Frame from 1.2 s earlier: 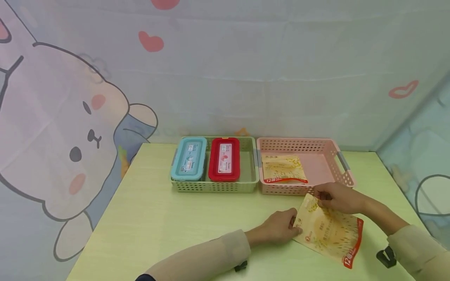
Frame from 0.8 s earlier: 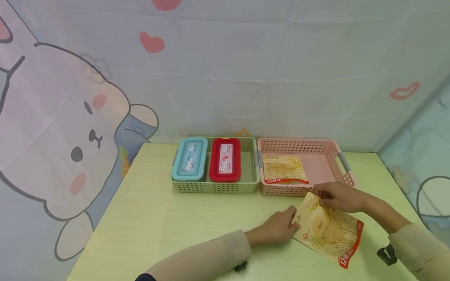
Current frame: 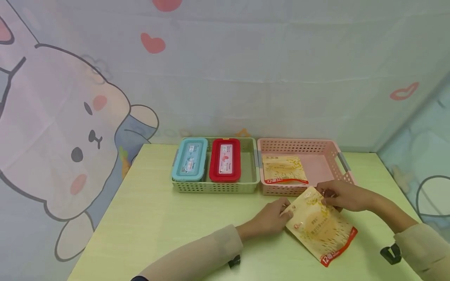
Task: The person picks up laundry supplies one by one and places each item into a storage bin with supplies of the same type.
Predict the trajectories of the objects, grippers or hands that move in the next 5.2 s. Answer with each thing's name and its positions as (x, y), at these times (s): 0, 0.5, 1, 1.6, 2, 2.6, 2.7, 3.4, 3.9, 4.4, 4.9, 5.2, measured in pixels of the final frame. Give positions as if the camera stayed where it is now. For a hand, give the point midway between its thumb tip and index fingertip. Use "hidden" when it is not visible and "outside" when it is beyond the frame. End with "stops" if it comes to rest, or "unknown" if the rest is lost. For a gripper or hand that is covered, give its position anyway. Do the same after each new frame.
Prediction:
yellow laundry pouch with red bottom stripe: (320, 226) (316, 215) (313, 208) (312, 200) (309, 190) (301, 176) (302, 175) (304, 157) (302, 149) (298, 146) (293, 150) (291, 152)
left hand: (287, 208) (286, 196) (286, 193) (288, 196) (284, 185) (279, 169) (279, 168) (278, 156) (274, 150) (270, 148) (269, 150) (268, 151)
right hand: (315, 197) (316, 189) (316, 185) (319, 180) (320, 175) (315, 177) (314, 175) (319, 162) (317, 153) (311, 148) (304, 150) (300, 151)

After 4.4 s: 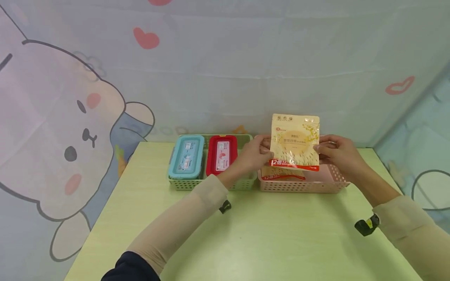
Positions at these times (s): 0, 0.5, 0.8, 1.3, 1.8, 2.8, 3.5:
yellow laundry pouch with red bottom stripe: (295, 142) (290, 146) (288, 148) (286, 157) (286, 161) (285, 165) (283, 164)
left hand: (267, 145) (266, 147) (265, 148) (268, 156) stops
right hand: (308, 144) (301, 146) (297, 147) (296, 158) (294, 161) (292, 162) (291, 162)

